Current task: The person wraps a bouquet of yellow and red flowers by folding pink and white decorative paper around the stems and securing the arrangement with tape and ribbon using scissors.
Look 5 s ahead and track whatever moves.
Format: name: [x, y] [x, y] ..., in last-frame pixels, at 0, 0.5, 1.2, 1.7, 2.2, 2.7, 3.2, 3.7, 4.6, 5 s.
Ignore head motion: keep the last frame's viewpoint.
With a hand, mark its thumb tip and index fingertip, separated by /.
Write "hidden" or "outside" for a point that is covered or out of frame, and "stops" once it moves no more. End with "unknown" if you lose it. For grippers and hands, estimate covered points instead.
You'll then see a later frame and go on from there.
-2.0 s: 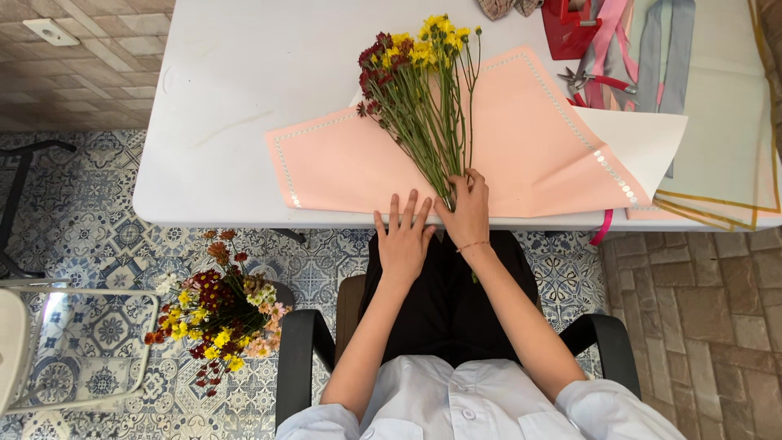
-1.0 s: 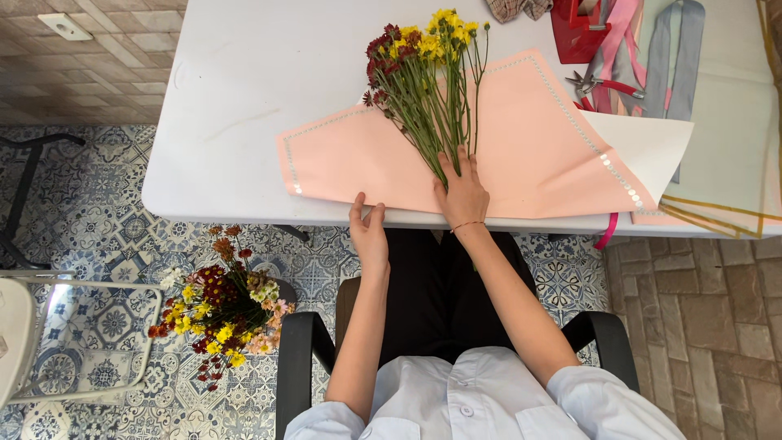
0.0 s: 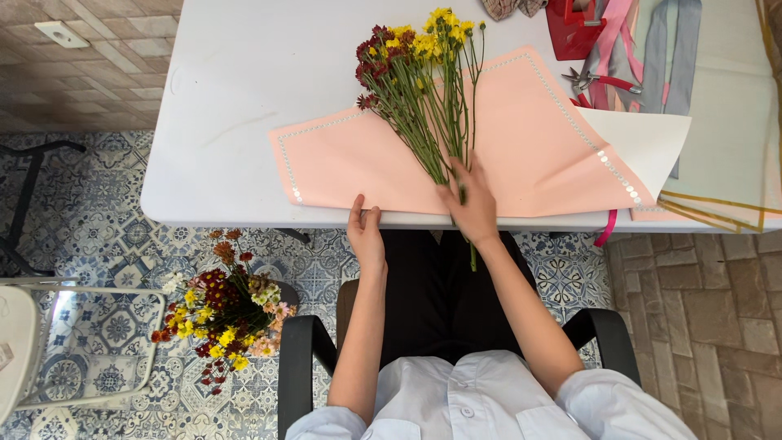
pink and white wrapping paper: [481, 149] [480, 152] [484, 143] [406, 138] [403, 141] [405, 138] [405, 142] [407, 140] [402, 140] [401, 140]
bouquet of yellow and red flowers: [425, 95] [430, 96] [434, 94] [406, 50] [401, 48] [401, 50] [399, 52] [395, 49] stops
left hand: [376, 211]/[361, 199] [446, 215]/[435, 192] [473, 211]/[448, 188] [477, 212]/[453, 188] [478, 216]/[457, 193] [479, 217]/[461, 196] [470, 223]/[455, 204] [473, 225]/[460, 209] [475, 225]/[459, 210] [468, 225]/[452, 202]
right hand: [435, 184]/[450, 157] [563, 213]/[584, 214] [499, 163]/[501, 169] [400, 197]/[405, 194] [394, 203]/[400, 200] [400, 200]/[404, 198] [400, 206]/[401, 199] [409, 208]/[409, 203] [435, 184]/[417, 172] [428, 184]/[412, 168]

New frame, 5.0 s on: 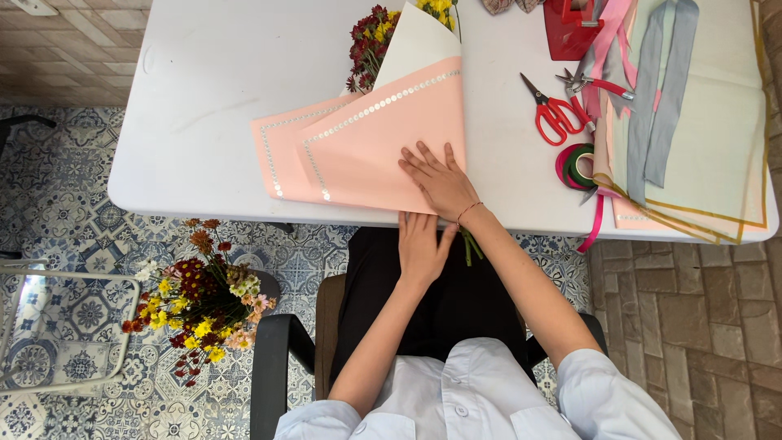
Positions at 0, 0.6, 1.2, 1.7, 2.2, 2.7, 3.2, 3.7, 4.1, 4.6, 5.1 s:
pink and white wrapping paper: [389, 132] [386, 129] [384, 132] [385, 129] [388, 133] [390, 127] [397, 130] [466, 143] [466, 146] [465, 145] [493, 146]
bouquet of yellow and red flowers: [375, 37] [375, 37] [375, 37] [375, 37] [375, 37] [375, 37] [375, 37] [375, 37] [416, 83] [411, 81] [421, 82]
left hand: [455, 225]/[439, 200] [394, 207]/[395, 220] [386, 211]/[358, 202] [401, 200]/[353, 202] [367, 196]/[333, 204] [369, 203]/[360, 189] [373, 203]/[356, 185] [370, 202]/[355, 188] [368, 203]/[351, 187] [369, 202]/[349, 185] [417, 165]/[410, 135]
right hand: [415, 180]/[399, 162] [418, 182]/[397, 163] [417, 173]/[407, 148] [415, 177]/[420, 179] [399, 219]/[400, 175] [402, 194]/[400, 164] [431, 180]/[435, 144] [539, 219]/[600, 230] [430, 187]/[418, 154] [429, 188]/[417, 160] [427, 192]/[421, 161]

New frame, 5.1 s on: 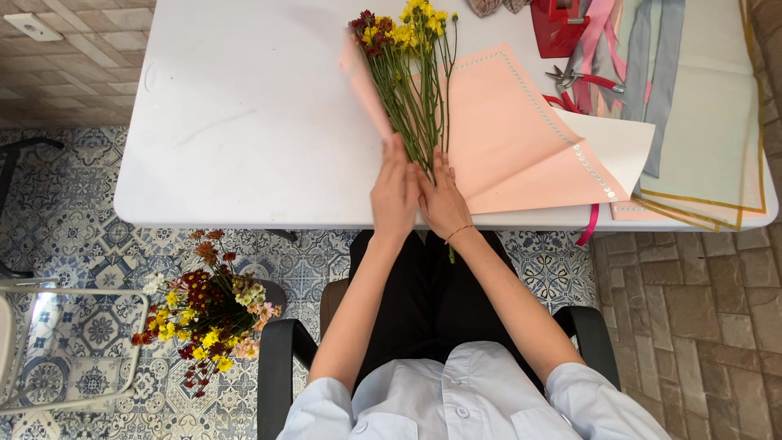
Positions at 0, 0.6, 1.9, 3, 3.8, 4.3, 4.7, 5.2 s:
pink and white wrapping paper: [483, 144] [498, 126] [483, 131] [488, 124] [487, 131] [513, 121] [467, 134] [467, 134]
bouquet of yellow and red flowers: [409, 86] [399, 24] [409, 87] stops
left hand: [409, 166]/[401, 138] [495, 157]/[479, 125] [452, 176]/[464, 136] [453, 164]/[455, 139] [453, 152]/[456, 142] [539, 76]/[542, 69] [584, 33]/outside [571, 34]/outside
right hand: [422, 193]/[415, 163] [440, 184]/[448, 171] [469, 129]/[477, 134] [508, 80]/[506, 72] [572, 6]/[579, 12] outside/[595, 1] [586, 6]/[585, 9] [587, 29]/[587, 32]

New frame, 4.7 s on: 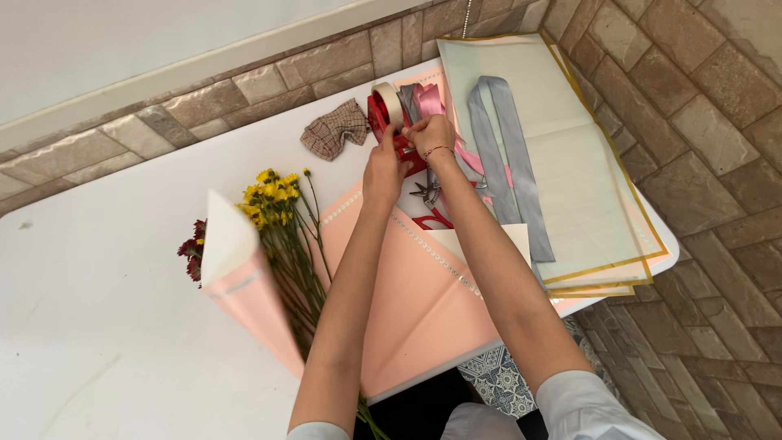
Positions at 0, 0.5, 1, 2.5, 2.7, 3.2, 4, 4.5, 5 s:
pink and white wrapping paper: [385, 299] [385, 299] [385, 299] [385, 299] [385, 299] [385, 299] [360, 295] [356, 299] [356, 289]
bouquet of yellow and red flowers: [281, 251] [281, 251] [281, 251] [281, 251] [281, 251] [281, 251] [281, 251] [276, 269] [248, 219]
piece of clear tape: hidden hidden hidden [424, 152] [432, 146] [383, 210] [254, 400] hidden hidden
left hand: [411, 165]/[392, 124] [404, 161]/[386, 122] [405, 161]/[402, 136] [409, 160]/[409, 147] [408, 161]/[407, 145] [287, 339]/[267, 315] outside/[211, 432] outside [289, 346]/[287, 343]
right hand: [407, 132]/[408, 133] [415, 154]/[418, 154] [445, 207]/[444, 203] [424, 157]/[431, 159] [435, 143]/[436, 144] [388, 205]/[387, 200] [245, 398]/[243, 393] [285, 382]/[297, 342] [307, 322]/[322, 316]

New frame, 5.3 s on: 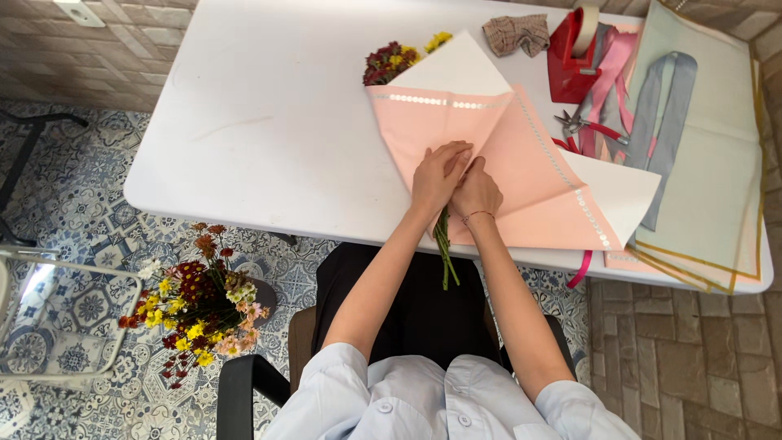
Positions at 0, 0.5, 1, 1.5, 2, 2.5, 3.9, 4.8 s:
red-handled scissors: [566, 144] [566, 144] [566, 144] [566, 144] [566, 144] [566, 144] [572, 136] [616, 131]
piece of clear tape: hidden [542, 186] [467, 174] [460, 169] [461, 175] [476, 179] [496, 192] hidden
left hand: [470, 154]/[474, 146] [448, 182]/[470, 160] [457, 185]/[460, 171] [452, 189]/[466, 154] [456, 186]/[459, 166] [461, 191]/[462, 185] [485, 189]/[478, 176] [477, 183]/[477, 180]
right hand: [448, 181]/[469, 173] [564, 181]/[544, 177] [472, 177]/[470, 172] [458, 177]/[460, 173] [456, 177]/[477, 155] [483, 180]/[499, 177] [563, 145]/[562, 142] [590, 146]/[626, 142]

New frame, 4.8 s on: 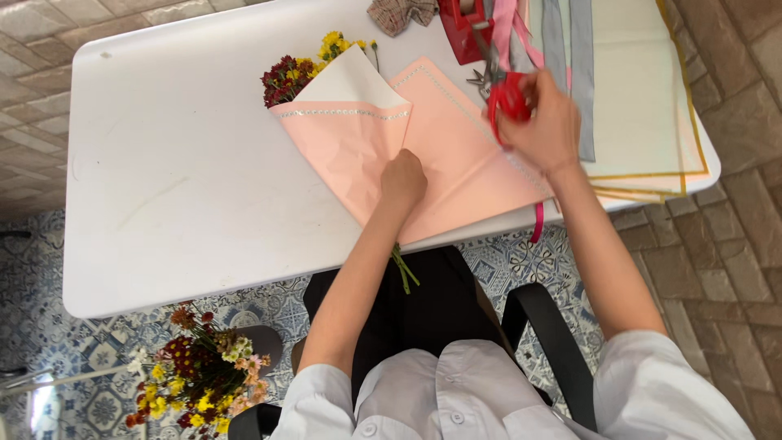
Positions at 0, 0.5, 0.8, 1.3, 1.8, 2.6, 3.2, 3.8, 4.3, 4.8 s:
red-handled scissors: [502, 88] [442, 243] [418, 219] [412, 215] [421, 226] [495, 90] stops
piece of clear tape: hidden hidden hidden hidden hidden hidden [423, 169] [421, 167] [476, 88] [481, 23]
left hand: [408, 172]/[408, 167] [405, 162]/[409, 166] [404, 160]/[410, 161] [404, 160]/[407, 159] [415, 153]/[411, 161] [429, 190]/[423, 187] [418, 165]/[427, 167] [416, 169]/[411, 159] [418, 176]/[411, 160] [411, 179]/[410, 168]
right hand: [487, 109]/[519, 93] [432, 247]/[460, 241] [409, 218]/[431, 223] [404, 204]/[423, 230] [412, 217]/[429, 255] [500, 96]/[514, 81] [470, 110]/[467, 92] [425, 178]/[419, 164] [472, 87]/[482, 89] [483, 22]/[490, 20]

